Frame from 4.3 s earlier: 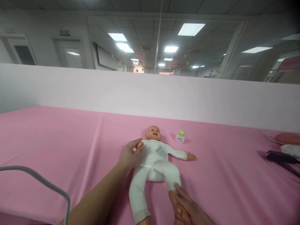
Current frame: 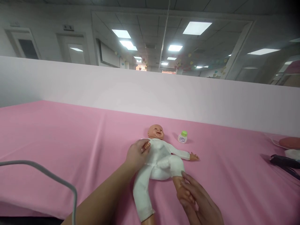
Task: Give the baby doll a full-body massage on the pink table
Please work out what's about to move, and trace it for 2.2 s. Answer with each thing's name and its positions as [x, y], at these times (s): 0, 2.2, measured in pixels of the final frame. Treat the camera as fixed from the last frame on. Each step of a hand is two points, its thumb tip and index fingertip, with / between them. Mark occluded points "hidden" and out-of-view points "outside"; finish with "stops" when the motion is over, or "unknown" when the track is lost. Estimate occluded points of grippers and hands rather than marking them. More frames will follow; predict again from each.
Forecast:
left hand: [148, 147]/[150, 142] [158, 151]/[158, 146]

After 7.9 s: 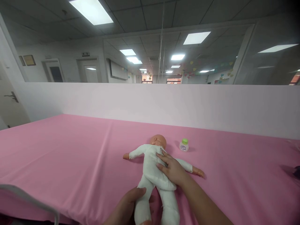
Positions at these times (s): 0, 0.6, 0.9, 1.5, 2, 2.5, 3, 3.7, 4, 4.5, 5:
right hand: [157, 164]/[157, 153] [155, 166]/[155, 155] [155, 166]/[154, 155] [158, 210]/[157, 181] [158, 198]/[159, 172] [158, 190]/[159, 168] [159, 185]/[160, 164] [159, 169]/[162, 153] [158, 172]/[160, 155] [158, 163]/[160, 150] [157, 156]/[160, 145]

